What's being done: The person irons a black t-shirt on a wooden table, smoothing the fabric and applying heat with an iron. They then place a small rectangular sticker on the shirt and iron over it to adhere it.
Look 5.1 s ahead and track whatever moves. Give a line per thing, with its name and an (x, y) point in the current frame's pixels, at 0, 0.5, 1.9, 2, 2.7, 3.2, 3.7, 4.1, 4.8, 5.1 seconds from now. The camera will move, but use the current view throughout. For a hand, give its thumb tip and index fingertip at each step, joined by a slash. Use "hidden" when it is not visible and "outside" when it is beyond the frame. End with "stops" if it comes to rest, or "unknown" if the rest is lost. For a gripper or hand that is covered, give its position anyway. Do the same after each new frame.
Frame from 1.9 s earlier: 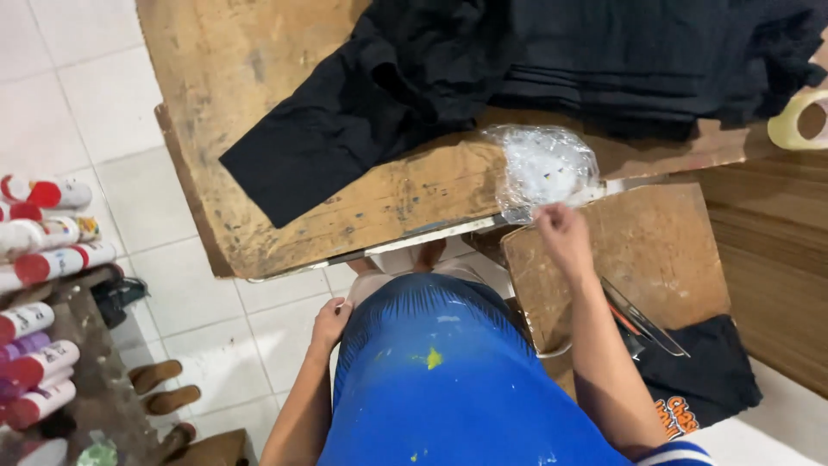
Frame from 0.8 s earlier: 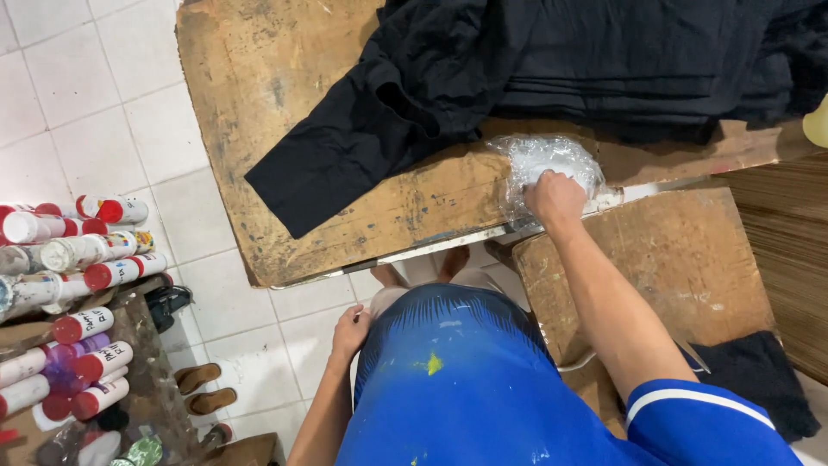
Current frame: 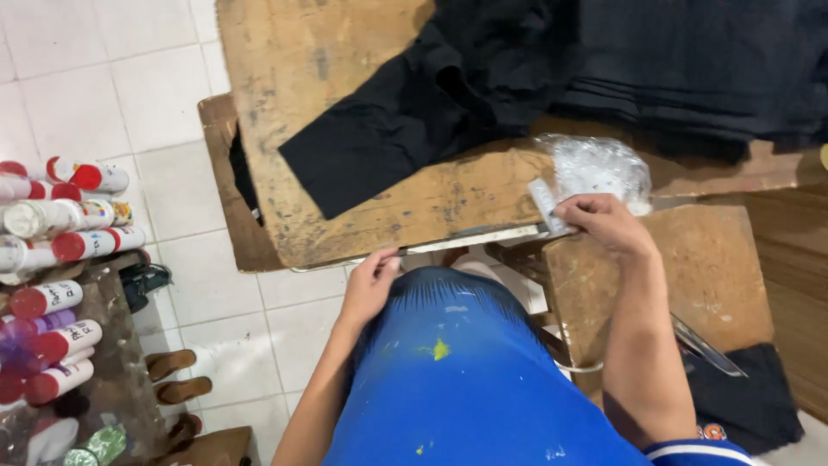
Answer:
small rectangular sticker with white lettering: (549, 207) (375, 232) (310, 157) (315, 159) (323, 163) stops
left hand: (397, 261)/(398, 249) (360, 237)/(364, 237) (300, 209)/(288, 194) (300, 211)/(288, 195) (342, 188)/(309, 156) stops
right hand: (557, 215)/(554, 217) (379, 220)/(384, 221) (319, 160)/(304, 138) (325, 169)/(307, 147) (332, 176)/(315, 152) stops

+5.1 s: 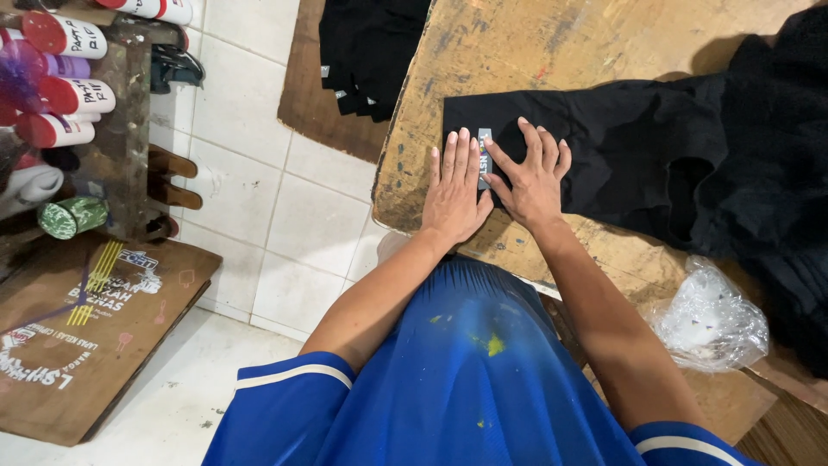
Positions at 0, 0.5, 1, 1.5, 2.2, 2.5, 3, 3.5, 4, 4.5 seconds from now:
left hand: (489, 195)/(476, 140) (489, 194)/(476, 140) (437, 213)/(423, 172) (459, 230)/(464, 193) (459, 231)/(465, 194) (461, 230)/(467, 194) (477, 233)/(487, 196) (475, 233)/(486, 195) (476, 236)/(487, 197) (472, 249)/(487, 210)

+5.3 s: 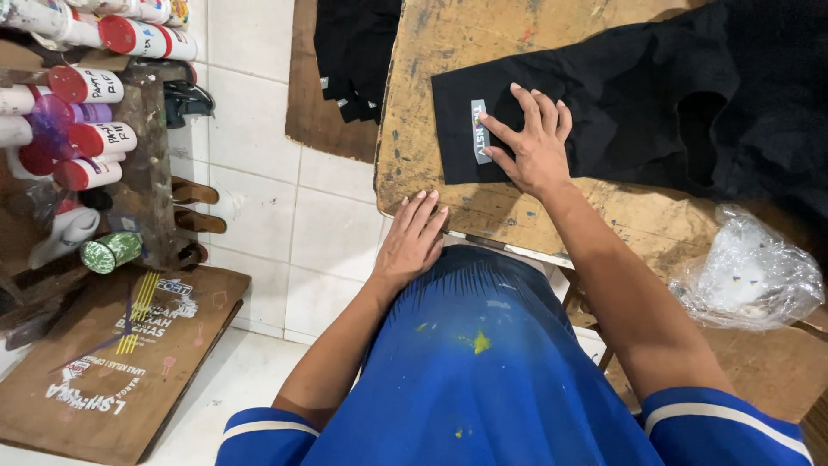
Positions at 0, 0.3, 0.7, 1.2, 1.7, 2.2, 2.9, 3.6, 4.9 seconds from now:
left hand: (443, 237)/(446, 209) (442, 236)/(446, 207) (443, 236)/(448, 207) (442, 234)/(448, 206) (450, 209)/(454, 179) (445, 229)/(452, 199) (448, 202)/(454, 167) (450, 210)/(457, 172) (468, 181)/(478, 141)

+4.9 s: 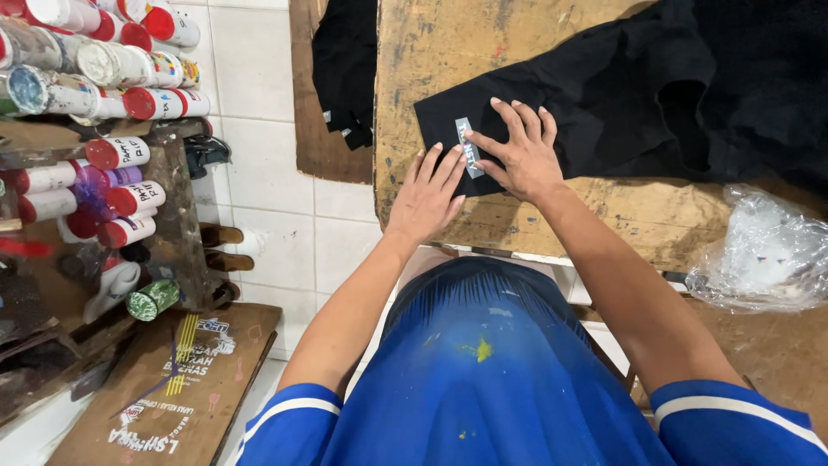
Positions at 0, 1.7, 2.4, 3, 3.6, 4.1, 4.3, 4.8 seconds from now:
clothes iron: hidden (746, 434) (720, 383) (498, 233) (494, 216) (500, 178) (494, 170) (501, 162)
left hand: (462, 196)/(465, 157) (463, 211)/(459, 161) (462, 210)/(458, 159) stops
right hand: (474, 163)/(469, 132) (712, 425)/(687, 429) (733, 382)/(715, 393) (488, 233)/(517, 240) (488, 217)/(517, 225) (486, 185)/(520, 193) (484, 171)/(520, 178) (490, 167)/(523, 168)

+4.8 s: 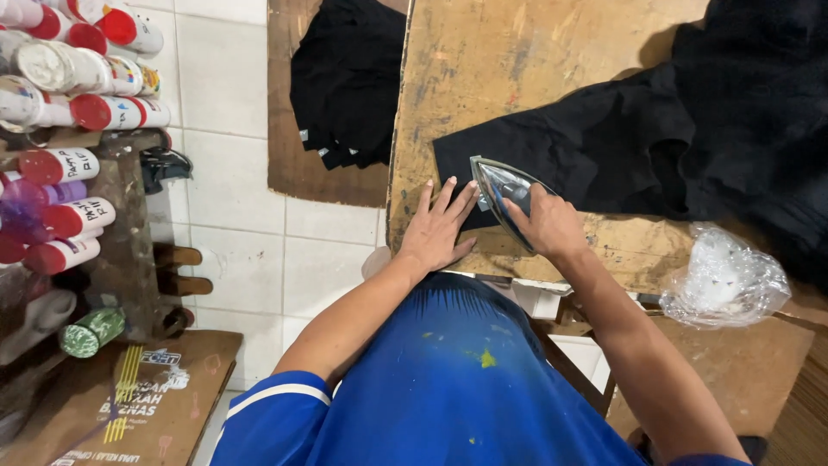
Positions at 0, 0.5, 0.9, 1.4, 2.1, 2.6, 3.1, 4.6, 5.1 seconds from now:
clothes iron: (514, 199) (511, 204) (513, 210) (515, 203) (518, 229) stops
left hand: (473, 242)/(476, 193) (467, 245)/(473, 199) (449, 238)/(452, 196) (450, 234)/(451, 191) (461, 213)/(470, 178) (462, 209)/(469, 172) (462, 213)/(469, 175) (463, 214)/(470, 175) (462, 206)/(469, 169)
right hand: (506, 204)/(531, 205) (506, 205)/(533, 205) (507, 217)/(532, 214) (503, 214)/(534, 216) (510, 237)/(534, 235) (505, 232)/(531, 236) (512, 233)/(538, 236) (507, 241)/(532, 244) (502, 241)/(529, 245)

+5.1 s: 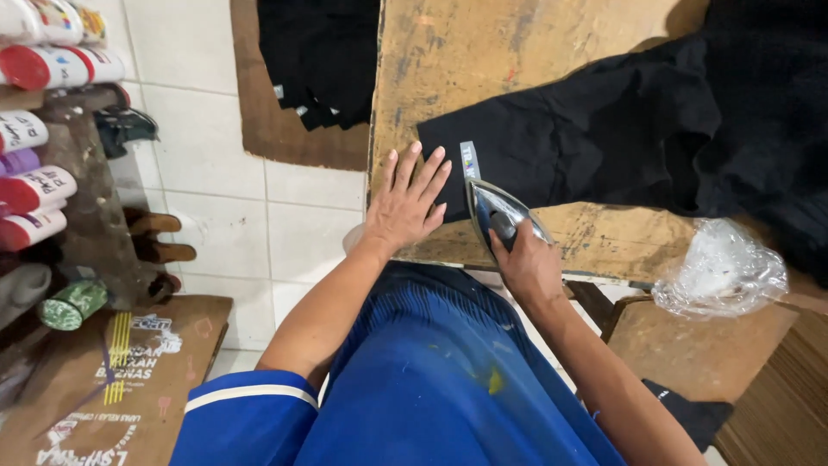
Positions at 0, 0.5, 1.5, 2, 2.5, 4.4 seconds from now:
clothes iron: (505, 223) (506, 227) (499, 186) (499, 186) (495, 208) outside
left hand: (446, 201)/(454, 161) (448, 205)/(455, 165) (446, 200)/(449, 156) (445, 201)/(448, 156) (429, 222)/(427, 179) (441, 204)/(431, 191)
right hand: (490, 235)/(518, 239) (496, 240)/(524, 240) (485, 200)/(516, 204) (483, 198)/(513, 205) (482, 213)/(511, 212) (626, 405)/(642, 392)

